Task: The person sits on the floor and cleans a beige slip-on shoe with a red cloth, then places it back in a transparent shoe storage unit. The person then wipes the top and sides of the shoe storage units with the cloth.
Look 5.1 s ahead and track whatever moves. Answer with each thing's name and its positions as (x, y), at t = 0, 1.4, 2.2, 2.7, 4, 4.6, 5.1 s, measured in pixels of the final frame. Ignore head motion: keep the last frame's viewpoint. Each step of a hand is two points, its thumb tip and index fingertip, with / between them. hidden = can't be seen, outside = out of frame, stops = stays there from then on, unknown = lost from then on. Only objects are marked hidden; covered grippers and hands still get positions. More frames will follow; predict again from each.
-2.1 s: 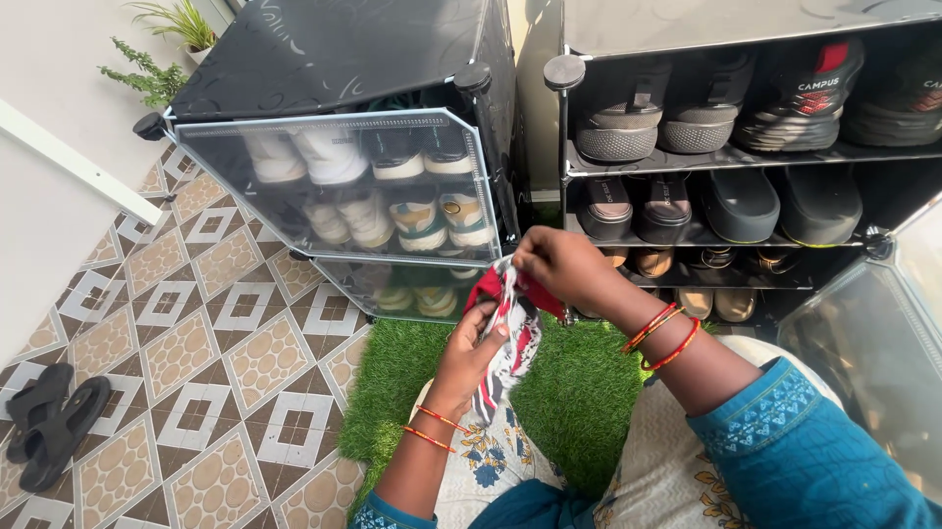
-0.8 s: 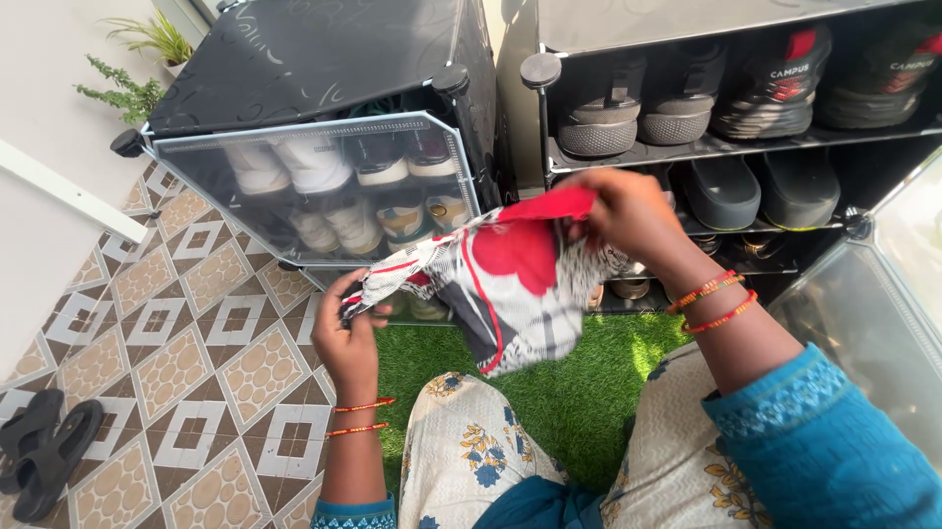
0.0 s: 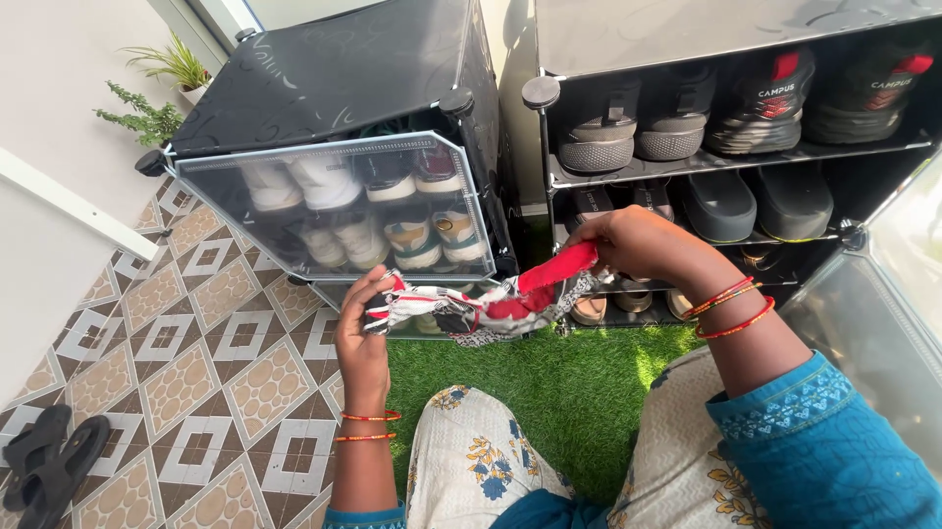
red, white and black patterned cloth: (493, 303) (530, 318) (497, 323) (494, 299) (473, 283) (468, 309) (476, 336)
left hand: (390, 303)/(393, 282) (453, 319)/(489, 293) (428, 307)/(472, 294) (444, 311)/(462, 287) (442, 285)/(482, 269) (444, 301)/(454, 298) (454, 383)/(457, 391)
right hand: (593, 251)/(569, 246) (522, 233)/(524, 234) (501, 264)/(490, 274) (509, 249)/(495, 249) (486, 312)/(487, 252) (494, 322)/(473, 248) (541, 265)/(535, 253)

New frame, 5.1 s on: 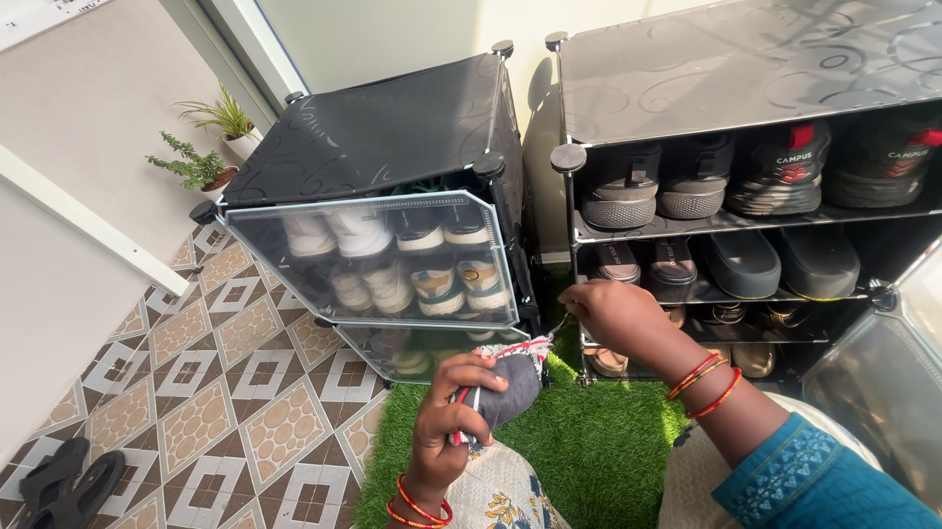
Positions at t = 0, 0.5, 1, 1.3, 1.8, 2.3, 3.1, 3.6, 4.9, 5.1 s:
red, white and black patterned cloth: (500, 382) (510, 383) (501, 362) (519, 354) (489, 383) (505, 361) (528, 380) (491, 402) (517, 386) (529, 401)
left hand: (480, 429)/(483, 438) (455, 360)/(477, 342) (443, 358)/(470, 336) (429, 356)/(457, 338) (432, 355)/(457, 340) (457, 355)/(455, 377) (488, 361)/(493, 334) (427, 334)/(465, 331) (384, 359)/(431, 341) (416, 396)/(477, 382)
right hand: (565, 313)/(558, 301) (523, 327)/(535, 308) (535, 314)/(526, 328) (564, 276)/(547, 291) (544, 306)/(538, 313) (546, 294)/(567, 306) (531, 305)/(539, 314) (528, 378)/(524, 356) (656, 273)/(577, 311) (569, 346)/(573, 351)

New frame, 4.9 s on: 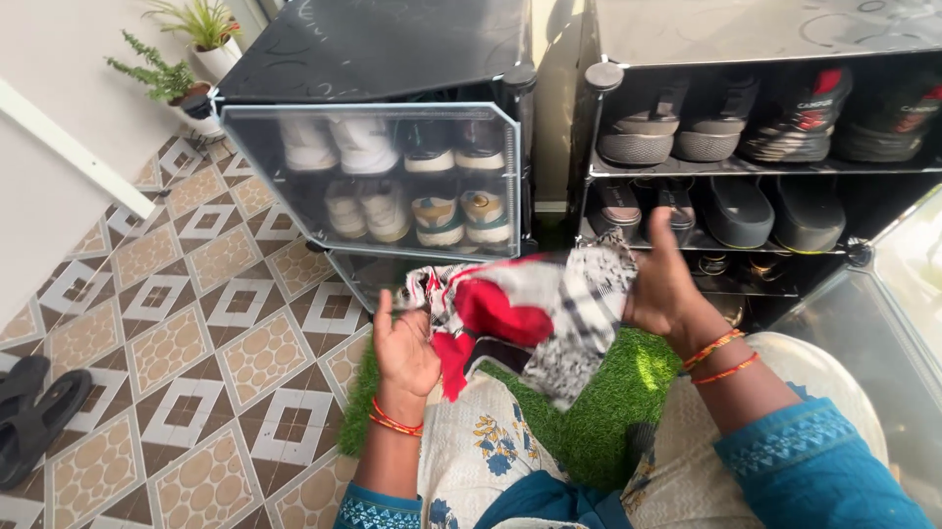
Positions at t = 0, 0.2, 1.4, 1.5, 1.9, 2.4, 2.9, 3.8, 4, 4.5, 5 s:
red, white and black patterned cloth: (518, 320) (526, 338) (524, 316) (520, 326) (471, 427) (460, 438) (470, 433) (497, 423) (498, 423) (458, 421) (461, 428)
left hand: (386, 289)/(434, 274) (416, 328)/(476, 318) (440, 310)/(427, 296) (434, 327)/(425, 307) (403, 450)/(400, 423) (410, 481)/(417, 482) (431, 419)/(433, 421) (514, 465)/(503, 420) (514, 465)/(504, 419) (420, 425)/(423, 411) (458, 410)/(453, 408)
right hand: (663, 215)/(579, 253) (569, 286)/(569, 294) (626, 237)/(619, 240) (606, 258)/(606, 252) (531, 389)/(533, 351) (462, 475)/(457, 433) outside/(443, 496) (531, 404)/(529, 422) (530, 402)/(533, 407) (452, 460)/(447, 445) (452, 455)/(477, 405)

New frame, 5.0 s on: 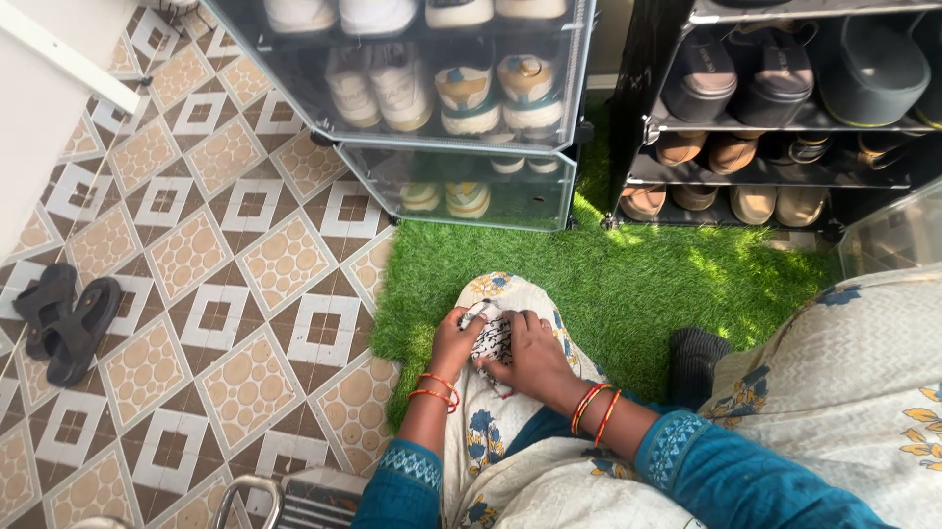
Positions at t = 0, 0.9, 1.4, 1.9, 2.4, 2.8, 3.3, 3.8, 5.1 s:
red, white and black patterned cloth: (490, 335) outside outside outside outside outside outside outside outside
left hand: (485, 317)/(478, 315) outside outside outside outside outside outside outside outside
right hand: (484, 363)/(510, 314) outside outside outside outside outside outside outside unknown

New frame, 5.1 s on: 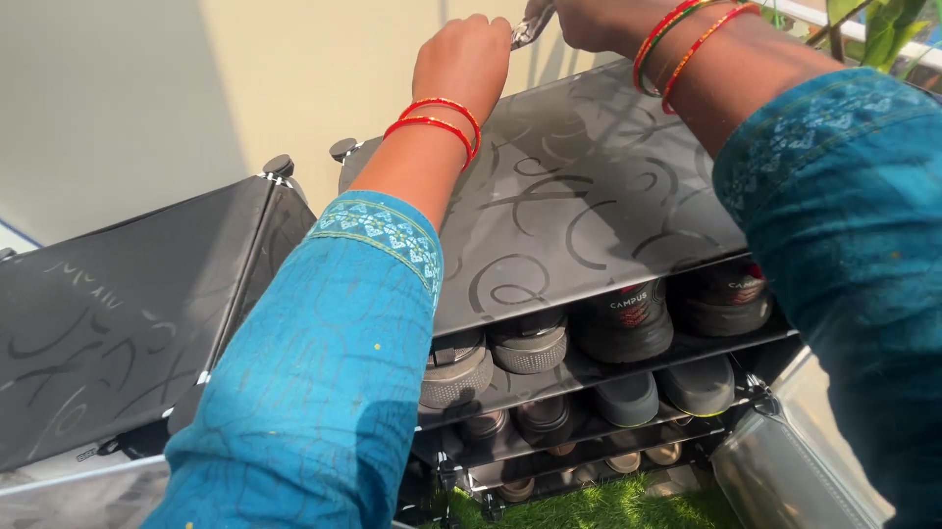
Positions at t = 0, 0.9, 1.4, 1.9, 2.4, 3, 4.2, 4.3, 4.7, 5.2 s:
red, white and black patterned cloth: (530, 26) (586, 197) (629, 249) (639, 37) (624, 73) (697, 178) (245, 193) (227, 232) (262, 177) (228, 180)
left hand: (483, 58)/(488, 55) (562, 228)/(570, 211) (574, 263)/(591, 246) (581, 70)/(579, 77) (599, 96)/(613, 87) (645, 218)/(692, 195) (168, 202)/(185, 211) (173, 239)/(188, 235) (255, 198)/(255, 178) (195, 218)/(210, 198)

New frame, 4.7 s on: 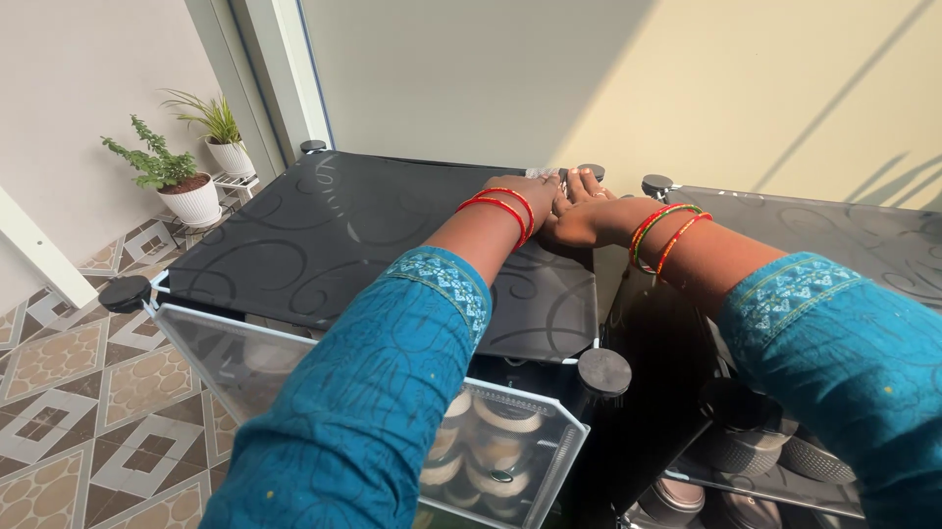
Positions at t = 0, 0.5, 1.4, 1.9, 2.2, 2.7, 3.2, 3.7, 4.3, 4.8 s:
red, white and black patterned cloth: (556, 184) (525, 173) (365, 151) (330, 201) (284, 239) (292, 259) (368, 279) (497, 288) (644, 311) (335, 244)
left hand: (547, 199)/(546, 181) (484, 190)/(497, 179) (315, 167)/(314, 160) (242, 238)/(259, 222) (204, 263)/(225, 254) (227, 287)/(233, 281) (298, 328)/(311, 317) (426, 326)/(442, 316) (542, 287)/(580, 277) (288, 267)/(287, 249)
right hand: (550, 227)/(547, 200) (491, 209)/(516, 183) (317, 187)/(321, 151) (275, 236)/(281, 196) (243, 273)/(242, 229) (276, 287)/(273, 266) (348, 318)/(349, 287) (492, 347)/(474, 297) (632, 284)/(620, 282) (280, 282)/(281, 262)

